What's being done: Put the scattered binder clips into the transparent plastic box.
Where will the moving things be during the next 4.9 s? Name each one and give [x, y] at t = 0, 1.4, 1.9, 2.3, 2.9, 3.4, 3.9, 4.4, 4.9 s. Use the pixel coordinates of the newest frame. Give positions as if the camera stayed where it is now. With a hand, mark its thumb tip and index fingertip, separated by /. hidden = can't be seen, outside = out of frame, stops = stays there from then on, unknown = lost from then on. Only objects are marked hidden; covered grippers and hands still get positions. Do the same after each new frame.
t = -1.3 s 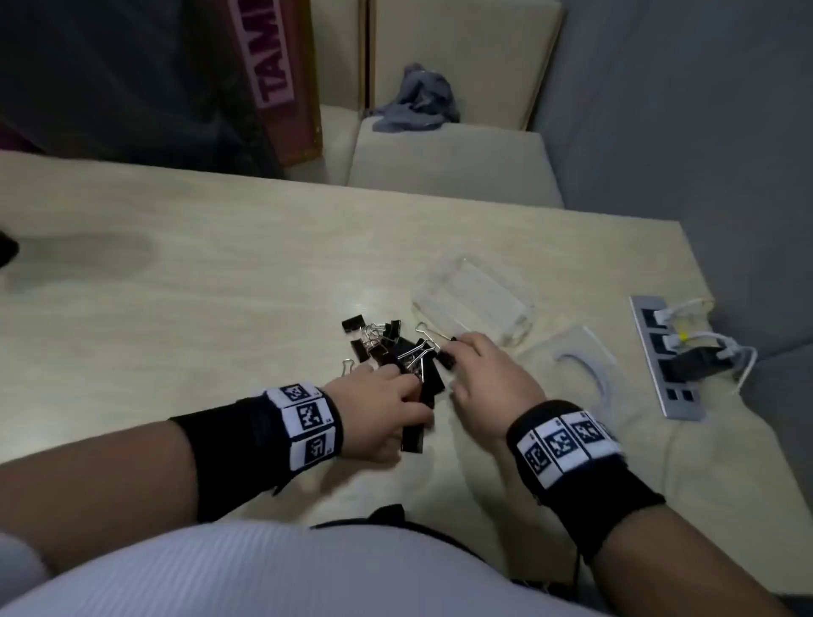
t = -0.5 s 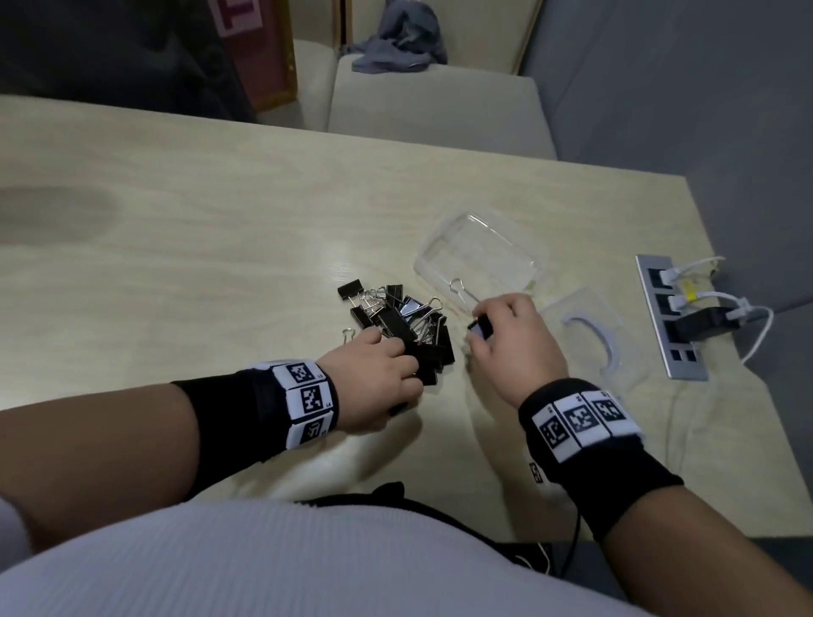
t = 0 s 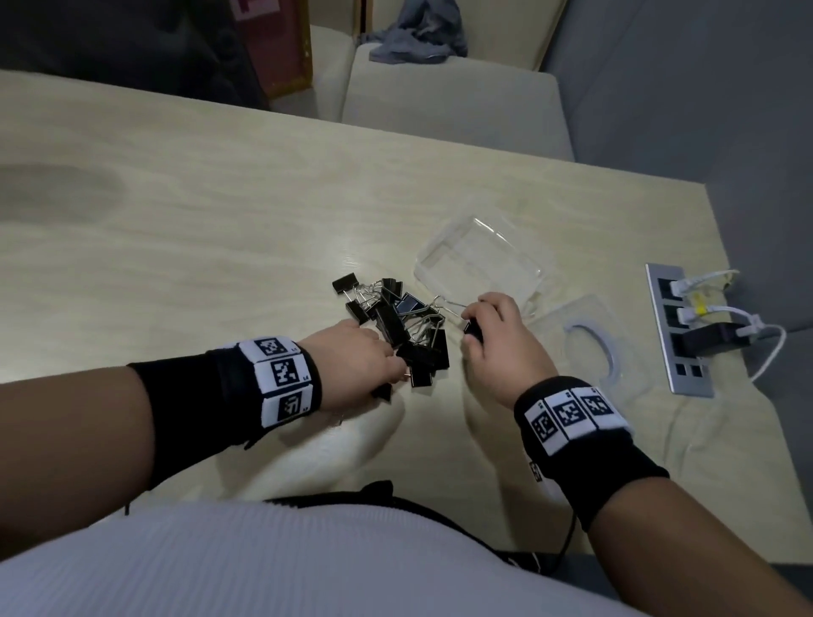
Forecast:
large black binder clip: [382, 391] [418, 293] stops
large black binder clip: [473, 331] [463, 348] [480, 348] stops
large black binder clip: hidden [334, 373] [346, 372] [343, 354] [434, 290] [433, 305] stops
large black binder clip: hidden [397, 389] [409, 388] [448, 386] [520, 337] [490, 320] [480, 331] stops
large black binder clip: hidden hidden hidden [425, 392] [425, 392] [425, 392] [426, 394] [495, 384] [527, 338]
large black binder clip: hidden hidden hidden hidden [444, 399] [444, 399] [444, 399] [430, 391] [431, 334]
left hand: [385, 389]/[399, 368] [368, 342]/[376, 326] [337, 394]/[356, 356] [344, 388]/[356, 341] [424, 300]/[460, 272] [415, 314]/[439, 293] [385, 350]/[396, 337] [422, 411]/[446, 351] [416, 389]/[413, 365]
right hand: [469, 336]/[465, 317] [460, 350]/[462, 329] [411, 406]/[404, 375] [431, 389]/[431, 365] [507, 331]/[508, 311] [481, 311]/[487, 290] [424, 413]/[431, 379] [475, 382]/[491, 355] [498, 324]/[523, 317]

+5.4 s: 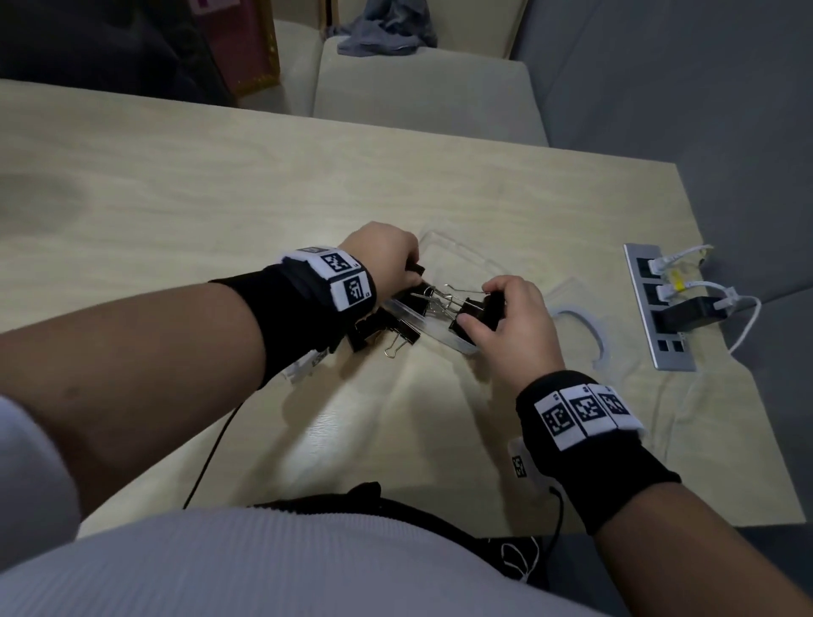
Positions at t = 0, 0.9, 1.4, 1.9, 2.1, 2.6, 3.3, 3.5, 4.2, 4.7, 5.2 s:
large black binder clip: [493, 309] [451, 311] [451, 311] [451, 311] [451, 311] [442, 322] [450, 311] stops
small black binder clip: hidden hidden hidden hidden hidden [320, 293] [340, 308] [354, 300] [407, 269] [448, 246] [444, 254]
small black binder clip: hidden hidden hidden hidden hidden [366, 374] [366, 374] [374, 374] [399, 374] [415, 341] [435, 300]
left hand: [420, 270]/[416, 256] [338, 347]/[365, 299] [352, 331]/[358, 318] [368, 297]/[372, 297] [357, 293]/[364, 289] [309, 335]/[325, 278] [336, 318]/[340, 301] [333, 334]/[355, 303] [334, 311]/[334, 302] [431, 245]/[434, 216] [343, 328]/[332, 314]
right hand: [463, 313]/[483, 287] [409, 365]/[393, 323] [402, 363]/[397, 332] [399, 320]/[394, 304] [391, 326]/[383, 326] [438, 325]/[437, 310] [390, 380]/[376, 352] [381, 392]/[371, 352] [407, 382]/[397, 362] [416, 376]/[411, 375] [436, 296]/[445, 294]

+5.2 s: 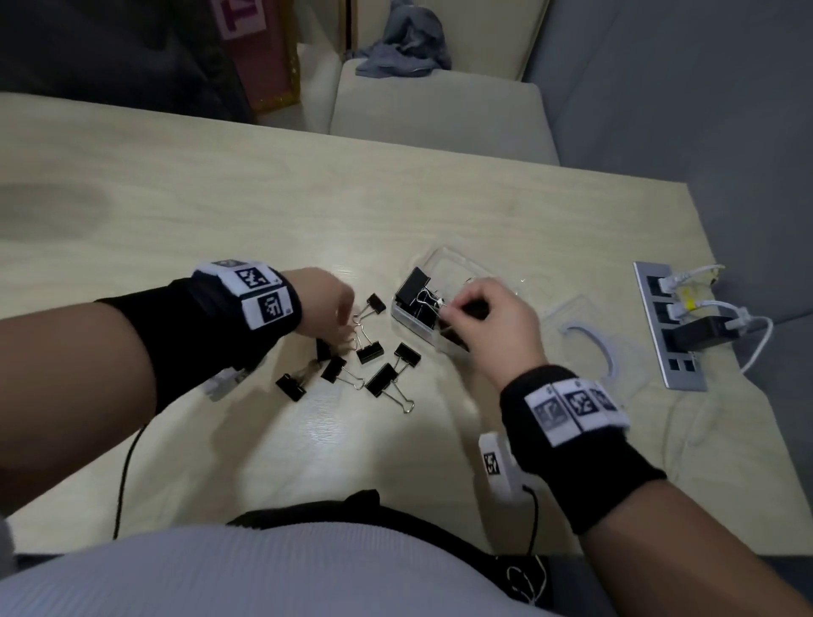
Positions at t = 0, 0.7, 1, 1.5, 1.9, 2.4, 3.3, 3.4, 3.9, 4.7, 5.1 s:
small black binder clip: [291, 387] [378, 315] [408, 291] [450, 256] [445, 258] hidden hidden hidden hidden hidden hidden
small black binder clip: [324, 349] [324, 349] [324, 349] [324, 349] [324, 349] [346, 342] [419, 268] [440, 252] hidden hidden hidden
small black binder clip: [445, 312] [477, 301] [491, 297] stops
medium black binder clip: [381, 379] [381, 379] [374, 384] [400, 387] [463, 302] [483, 273] stops
small black binder clip: [408, 355] [408, 355] [419, 359] [436, 367] [450, 373] [456, 356] [465, 328] [492, 297] [475, 285] [475, 285] hidden
small black binder clip: [370, 352] [370, 352] [370, 352] [370, 352] [370, 352] [370, 352] [370, 352] [370, 352] [387, 359] [417, 364] [480, 278]
small black binder clip: [376, 304] [376, 304] [376, 304] [376, 304] [376, 304] [376, 304] [376, 304] [376, 304] [376, 304] [356, 327] [357, 331]
small black binder clip: [333, 369] [333, 369] [333, 369] [333, 369] [333, 369] [344, 361] [353, 373] stops
left hand: [354, 337]/[344, 323] [332, 362]/[339, 327] [345, 315]/[355, 294] [445, 221]/[444, 206] [360, 338]/[361, 305] [333, 373]/[347, 332] [413, 269]/[411, 272] [435, 249]/[430, 256] [366, 293]/[378, 271] [351, 335]/[345, 307] [360, 335]/[354, 324]
right hand: [446, 308]/[454, 306] [471, 281]/[470, 257] [384, 398]/[375, 364] [404, 389]/[400, 371] [453, 300]/[456, 294] [429, 333]/[422, 329] [462, 330]/[458, 323] [488, 299]/[482, 287] [407, 372]/[385, 354] [426, 372]/[412, 360] [461, 296]/[472, 263]

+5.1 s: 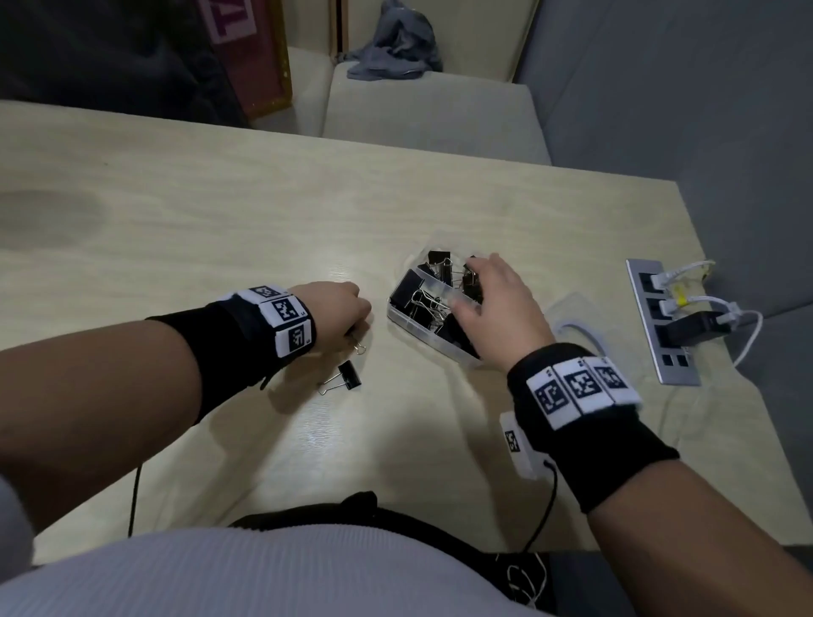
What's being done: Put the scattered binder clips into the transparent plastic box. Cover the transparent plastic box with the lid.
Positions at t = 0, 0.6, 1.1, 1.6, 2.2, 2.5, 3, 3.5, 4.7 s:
transparent plastic box: [452, 303] [452, 303] [453, 304] [452, 305] [428, 318] [426, 319] [422, 314] [415, 316] [415, 316]
transparent lid with handle: [581, 352] [581, 352] [581, 352] [581, 352] [564, 360] [554, 359] [522, 408] [515, 394] [440, 242]
small black binder clip: [352, 333] [423, 261] hidden hidden hidden hidden hidden hidden hidden
small black binder clip: [349, 375] [380, 380] [416, 386] hidden hidden hidden hidden hidden hidden
left hand: [355, 337]/[349, 327] [411, 261]/[414, 240] [389, 318]/[406, 295] [379, 326]/[395, 313] [375, 347]/[358, 327] [379, 349]/[371, 284] [372, 340]/[368, 267] [371, 338]/[366, 266] [404, 250]/[388, 224]
right hand: [455, 296]/[466, 263] [392, 410]/[371, 384] [413, 390]/[413, 376] [524, 324]/[535, 314] [516, 378]/[568, 348] [509, 382]/[546, 363] [537, 368]/[568, 355] [540, 378]/[581, 365] [466, 280]/[454, 302]

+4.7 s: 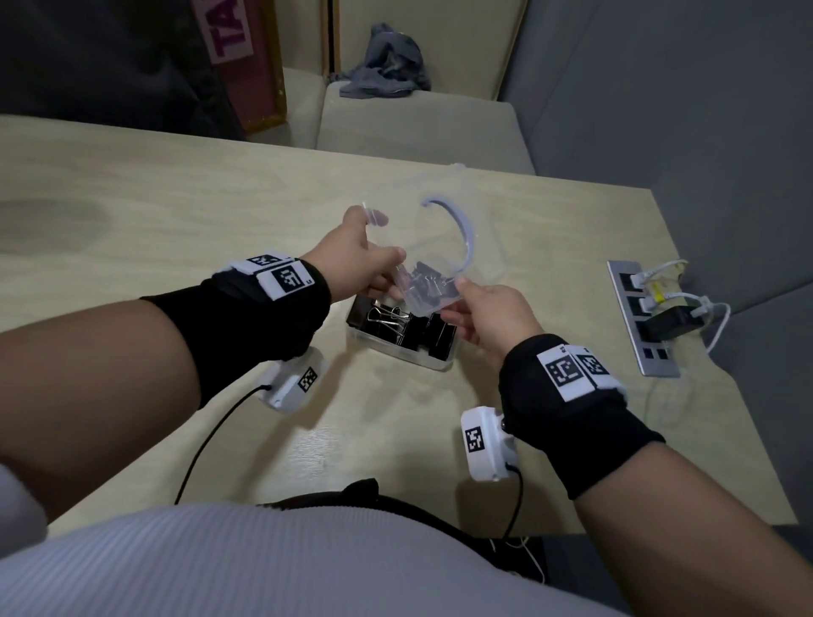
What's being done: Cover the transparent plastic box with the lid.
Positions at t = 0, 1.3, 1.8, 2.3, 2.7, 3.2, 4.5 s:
transparent lid with handle: [433, 238] [413, 297] [411, 301] [414, 305] [414, 303] [415, 304] [420, 298]
left hand: [399, 249]/[384, 226] [364, 268]/[337, 286] [357, 283]/[340, 297] [353, 280]/[344, 290] [355, 291]/[345, 300] [343, 291]/[338, 270] [411, 329]/[394, 267]
right hand: [458, 277]/[447, 298] [466, 303]/[474, 308] [464, 305]/[474, 312] [462, 308]/[473, 314] [459, 309]/[475, 310] [475, 309]/[477, 308] [415, 327]/[441, 280]

